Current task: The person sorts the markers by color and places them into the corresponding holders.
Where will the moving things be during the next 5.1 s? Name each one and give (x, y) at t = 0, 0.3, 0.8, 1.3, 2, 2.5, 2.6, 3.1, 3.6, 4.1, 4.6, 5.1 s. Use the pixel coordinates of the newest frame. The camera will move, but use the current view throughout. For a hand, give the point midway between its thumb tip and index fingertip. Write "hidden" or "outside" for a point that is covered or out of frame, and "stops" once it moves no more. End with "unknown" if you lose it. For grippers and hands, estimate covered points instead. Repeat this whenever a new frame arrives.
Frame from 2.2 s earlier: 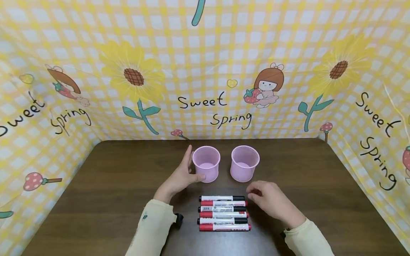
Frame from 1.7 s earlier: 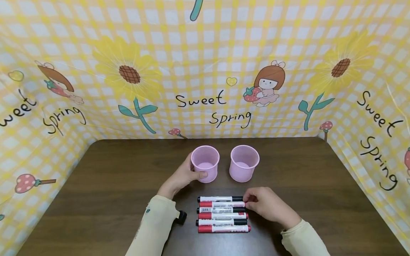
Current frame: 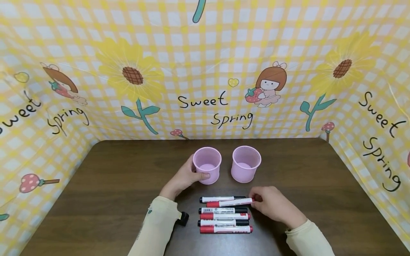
red-capped white marker: (231, 203) (232, 201) (241, 194) (242, 193) (225, 157) (205, 151) (204, 152) (203, 157) stops
right hand: (244, 201) (244, 198) (242, 186) (239, 177) (222, 143) (198, 140) (196, 142) (194, 147) (192, 147) (192, 147) (196, 142) (217, 164)

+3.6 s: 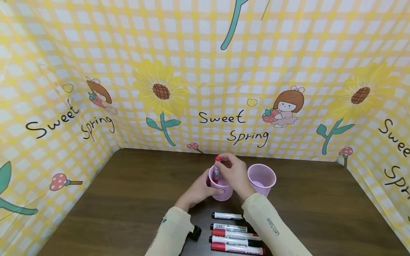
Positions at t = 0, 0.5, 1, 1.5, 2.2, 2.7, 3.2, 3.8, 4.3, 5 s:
red-capped white marker: (235, 234) (235, 234) (235, 234) (235, 234) (235, 234) (236, 234) (239, 234) (240, 230) (245, 225) (261, 216)
right hand: (209, 161) (208, 161) (213, 156) (234, 180) (252, 234) (252, 234) (253, 233) (252, 228) (253, 220) (257, 204)

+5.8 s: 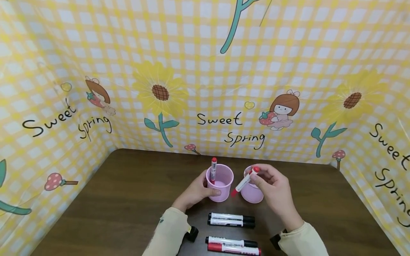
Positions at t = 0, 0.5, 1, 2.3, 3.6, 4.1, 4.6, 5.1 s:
red-capped white marker: (245, 182) (237, 166) (223, 165) (218, 172) stops
right hand: (243, 172) (235, 155) (217, 155) (210, 162) (214, 159) (226, 172) (243, 234) (244, 246)

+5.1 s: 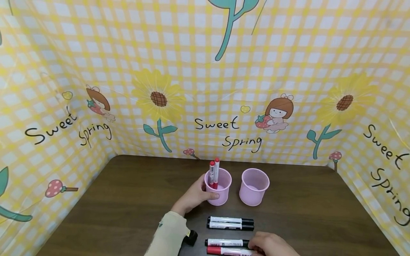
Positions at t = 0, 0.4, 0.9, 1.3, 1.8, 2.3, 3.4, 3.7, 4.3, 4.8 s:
red-capped white marker: (233, 252) (233, 252) (231, 247) (231, 243) (243, 232) (241, 182) (222, 175) stops
black-capped white marker: (231, 243) (230, 235) stops
right hand: (243, 249) (242, 252) (240, 247) (239, 243) (242, 223) (239, 174) (214, 164) (214, 164) (215, 161) (241, 167)

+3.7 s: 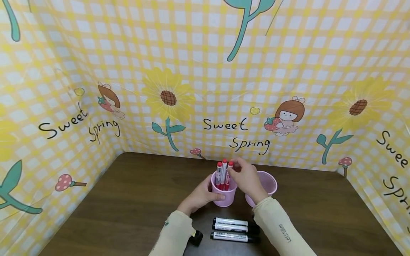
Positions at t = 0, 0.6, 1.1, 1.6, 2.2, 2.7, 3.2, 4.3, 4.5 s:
left hand: (216, 183) (216, 183) (216, 183) (216, 183) (216, 181) (215, 181) (204, 191) (214, 216) (213, 216)
right hand: (221, 165) (222, 162) (248, 169) (256, 181) (254, 183) stops

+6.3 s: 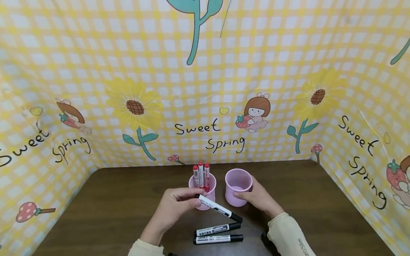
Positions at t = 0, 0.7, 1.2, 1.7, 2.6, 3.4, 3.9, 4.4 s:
black-capped white marker: (218, 208) (220, 173) (235, 173) (232, 178) stops
left hand: (196, 196) (213, 156) (231, 158) (229, 165) (224, 161) (198, 224) (195, 226) (195, 228)

